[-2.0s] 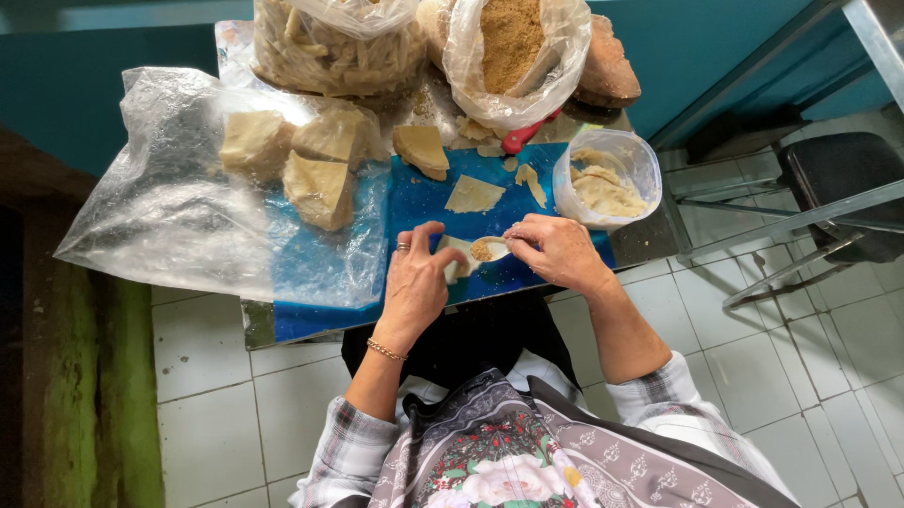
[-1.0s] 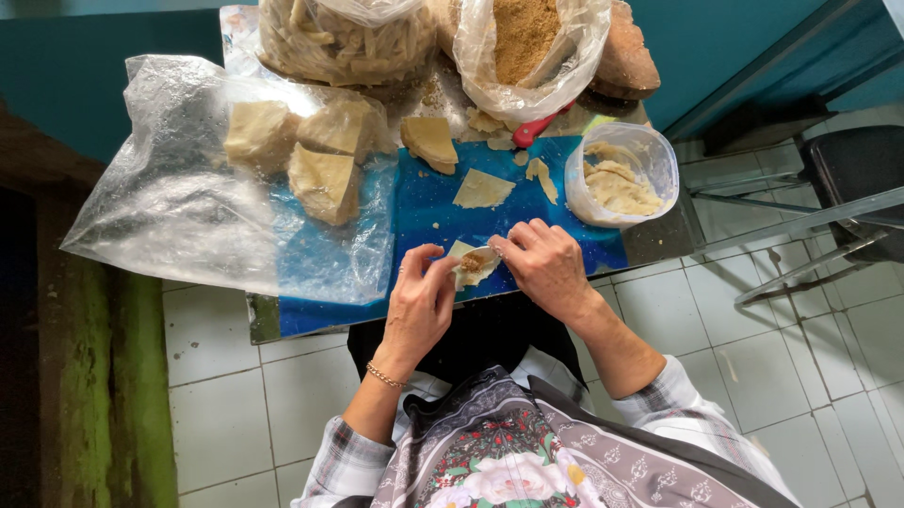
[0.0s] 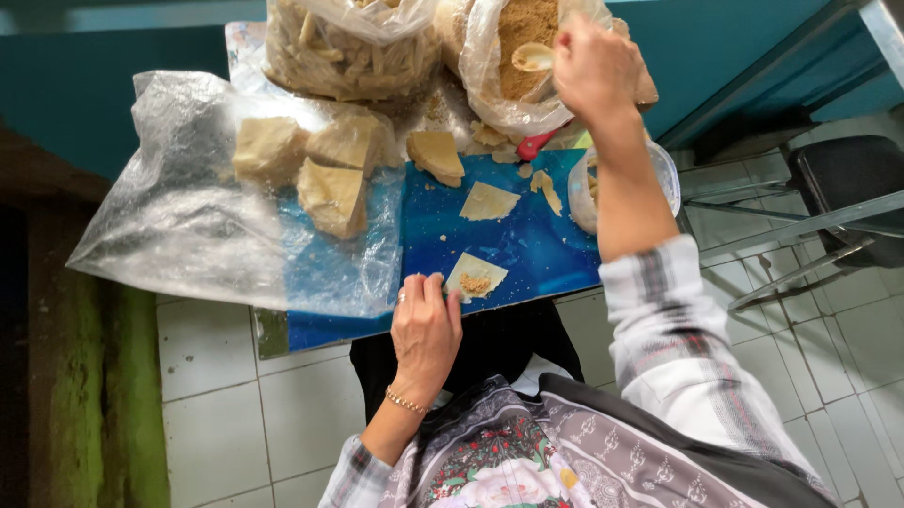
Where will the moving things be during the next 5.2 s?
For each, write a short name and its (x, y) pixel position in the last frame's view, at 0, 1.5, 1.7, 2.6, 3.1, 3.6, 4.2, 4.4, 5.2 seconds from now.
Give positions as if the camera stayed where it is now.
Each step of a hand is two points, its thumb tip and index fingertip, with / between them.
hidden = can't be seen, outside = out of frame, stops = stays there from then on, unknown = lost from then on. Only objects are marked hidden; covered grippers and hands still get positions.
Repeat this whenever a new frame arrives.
left hand: (454, 292)/(442, 285) (460, 289)/(460, 277) (465, 285)/(464, 281) (464, 287)/(464, 285) (468, 284)/(470, 279) (470, 278)/(466, 276) (461, 274)/(463, 273) (465, 274)/(464, 260) (463, 219)/(451, 208)
right hand: (561, 43)/(568, 35) (475, 289)/(470, 279) (476, 280)/(479, 274) (592, 248)/(610, 221) (575, 241)/(570, 229) (507, 262)/(486, 247) (483, 273)/(477, 259) (482, 273)/(476, 260) (457, 51)/(470, 41)

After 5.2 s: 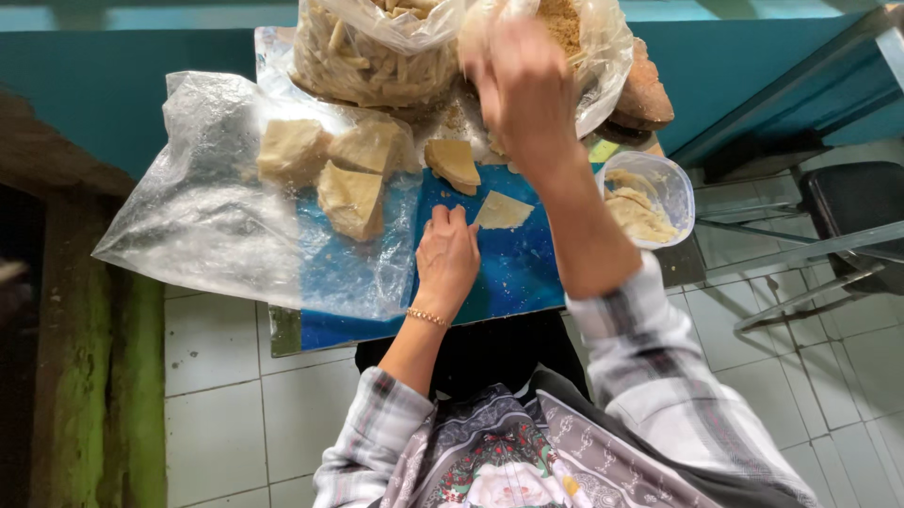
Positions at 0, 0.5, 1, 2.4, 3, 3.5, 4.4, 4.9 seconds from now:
small white plastic spoon: (543, 77) (543, 77) (543, 77) (543, 77) (544, 77) (545, 77) (507, 252) (507, 250)
thin pale pastry wrapper: (501, 212) (494, 210) (502, 258) (498, 257) (504, 256) (504, 256) (499, 258) (497, 258)
left hand: (474, 227)/(463, 216) (472, 217)/(467, 195) (475, 257)/(476, 254) (473, 279)/(476, 272) (479, 279)/(480, 272) (478, 280)/(480, 272) (477, 276)/(492, 258) (475, 277)/(490, 260)
right hand: (479, 63)/(492, 54) (506, 207)/(515, 203) (587, 255)/(606, 228) (535, 252)/(506, 235) (552, 49)/(551, 38) (570, 73)/(569, 85) (531, 252)/(532, 246) (535, 254)/(524, 242)

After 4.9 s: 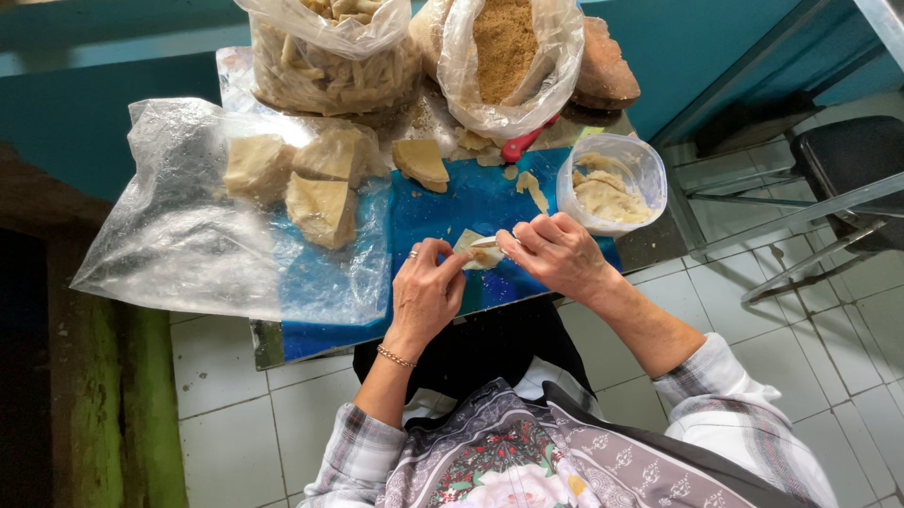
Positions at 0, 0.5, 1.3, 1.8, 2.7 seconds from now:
small white plastic spoon: (487, 243) (493, 31) (479, 61) stops
left hand: (458, 272)/(470, 254) (456, 263)/(444, 252) (457, 260)/(448, 259) (466, 270)/(456, 250) (463, 272)/(458, 269)
right hand: (514, 244)/(501, 233) (500, 50)/outside (497, 253)/(504, 247) (486, 254)/(488, 244) (473, 273)/(476, 265)

